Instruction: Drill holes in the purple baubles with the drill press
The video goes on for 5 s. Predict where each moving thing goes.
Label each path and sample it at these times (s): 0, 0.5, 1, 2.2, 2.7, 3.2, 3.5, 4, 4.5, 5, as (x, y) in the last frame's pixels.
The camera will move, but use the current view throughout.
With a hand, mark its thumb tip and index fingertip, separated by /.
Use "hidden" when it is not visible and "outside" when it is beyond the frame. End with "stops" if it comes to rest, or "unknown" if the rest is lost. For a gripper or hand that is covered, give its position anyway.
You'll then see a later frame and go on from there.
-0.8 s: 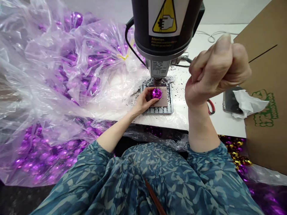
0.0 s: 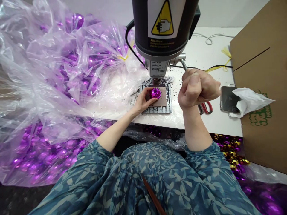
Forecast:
purple bauble: (156, 93) (152, 105) hidden hidden hidden hidden hidden hidden hidden hidden
purple bauble: hidden hidden hidden (118, 65) (144, 87) (151, 90) (154, 92) (156, 94) stops
drill press feed lever: (184, 64) (185, 56) (184, 55) (186, 51) (184, 54) (187, 55) (187, 56) (187, 56) (184, 62) (184, 64)
left hand: (158, 99)/(154, 89) (158, 113)/(152, 103) (153, 131)/(152, 124) (122, 65)/(119, 61) (141, 82)/(144, 81) (152, 93)/(149, 84) (156, 97)/(153, 87) (159, 99)/(155, 89) stops
right hand: (191, 79)/(188, 90) outside/(210, 34) outside/(213, 30) outside/(208, 50) outside/(207, 50) unknown

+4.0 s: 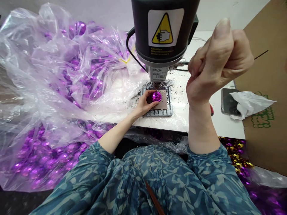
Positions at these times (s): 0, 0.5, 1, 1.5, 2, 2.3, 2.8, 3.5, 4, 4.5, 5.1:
purple bauble: (157, 97) (157, 97) (157, 96) (153, 104) hidden hidden hidden hidden hidden hidden hidden
purple bauble: hidden hidden hidden hidden hidden hidden hidden (141, 91) (145, 94) (152, 95) (156, 97)
drill press feed lever: (186, 63) (184, 67) (183, 69) (184, 62) (185, 60) (184, 59) (185, 59) (185, 60) stops
left hand: (160, 102)/(155, 92) (160, 102)/(156, 92) (160, 102)/(155, 92) (158, 108)/(151, 100) (161, 142)/(162, 134) (124, 79)/(125, 79) unknown
right hand: (226, 24)/(202, 65) (202, 67)/(197, 85) (192, 83)/(192, 95) outside/(215, 45) outside/(211, 45) outside/(210, 48) outside/(201, 43) outside/(210, 47) outside/(205, 44) (235, 1)/(207, 44) (225, 21)/(195, 54)

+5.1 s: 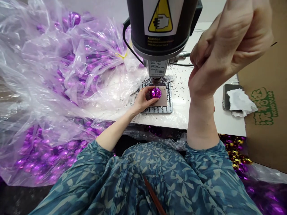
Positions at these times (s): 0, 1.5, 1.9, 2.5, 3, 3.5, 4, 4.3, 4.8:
purple bauble: (156, 93) (155, 110) hidden hidden hidden hidden hidden hidden hidden
purple bauble: hidden hidden hidden (111, 60) (116, 62) (141, 87) (150, 90) (153, 92) (155, 93)
drill press feed lever: (187, 54) (189, 52) (188, 51) (187, 48) (186, 48) (188, 51) (190, 54) stops
left hand: (157, 99)/(154, 88) (158, 117)/(155, 107) (156, 139)/(159, 133) (118, 65)/(115, 64) (116, 59)/(115, 59) (141, 87)/(142, 82) (151, 91)/(150, 85) (154, 96)/(153, 86) (157, 99)/(154, 87)
right hand: (235, 1)/(197, 44) outside/(225, 20) unknown

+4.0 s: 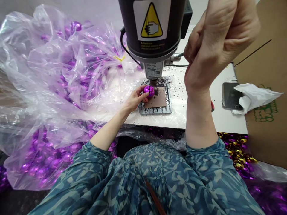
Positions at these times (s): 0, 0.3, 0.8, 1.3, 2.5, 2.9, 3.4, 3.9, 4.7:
purple bauble: (149, 91) (152, 93) (154, 94) (155, 94) (159, 132) hidden hidden hidden hidden
purple bauble: hidden hidden hidden hidden hidden hidden hidden (115, 65) (147, 89)
drill press feed lever: (181, 55) (181, 55) (181, 56) (179, 61) (180, 54) (179, 53) (179, 48) (180, 48) (181, 55)
left hand: (150, 92)/(149, 86) (153, 97)/(152, 88) (156, 100)/(153, 88) (157, 100)/(153, 89) (159, 134)/(160, 128) (140, 106)/(142, 105) unknown

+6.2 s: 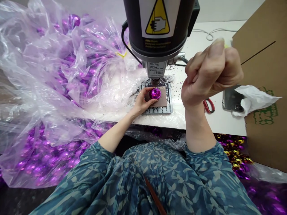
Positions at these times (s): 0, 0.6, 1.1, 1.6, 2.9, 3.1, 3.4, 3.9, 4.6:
purple bauble: (156, 94) (155, 94) (155, 94) (162, 135) hidden hidden hidden hidden hidden
drill press feed lever: (184, 60) (184, 63) (185, 56) (187, 50) (187, 45) (188, 47) (189, 46) (189, 44) (185, 45)
clear plastic bag of purple baubles with yellow tie: (83, 63) (83, 63) (83, 63) (83, 63) (83, 64) (78, 62) (70, 60) (78, 60) (79, 65)
left hand: (158, 100)/(153, 89) (158, 99)/(153, 89) (159, 99)/(153, 90) (159, 139)/(166, 140) (129, 49)/(128, 54) unknown
right hand: (219, 45)/(202, 75) (197, 71)/(197, 85) outside/(212, 53) outside/(224, 5) unknown

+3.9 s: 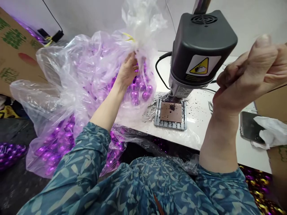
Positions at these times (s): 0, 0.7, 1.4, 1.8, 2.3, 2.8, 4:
purple bauble: hidden hidden hidden (139, 94) (158, 108) (167, 106) (171, 111)
drill press feed lever: (214, 81) (213, 83) (213, 83) (212, 84) (211, 87) (213, 89) (211, 92)
left hand: (137, 55)/(139, 58) (134, 104)/(136, 96) (151, 97)/(155, 88) (132, 85)/(142, 90) (158, 106)/(157, 101) (169, 110)/(165, 102) (175, 116)/(170, 106)
right hand: (264, 39)/(237, 73) (270, 40)/(236, 75) (270, 37)/(240, 75) (270, 46)/(236, 74) (262, 55)/(239, 69) (263, 60)/(234, 68) (248, 78)/(224, 93)

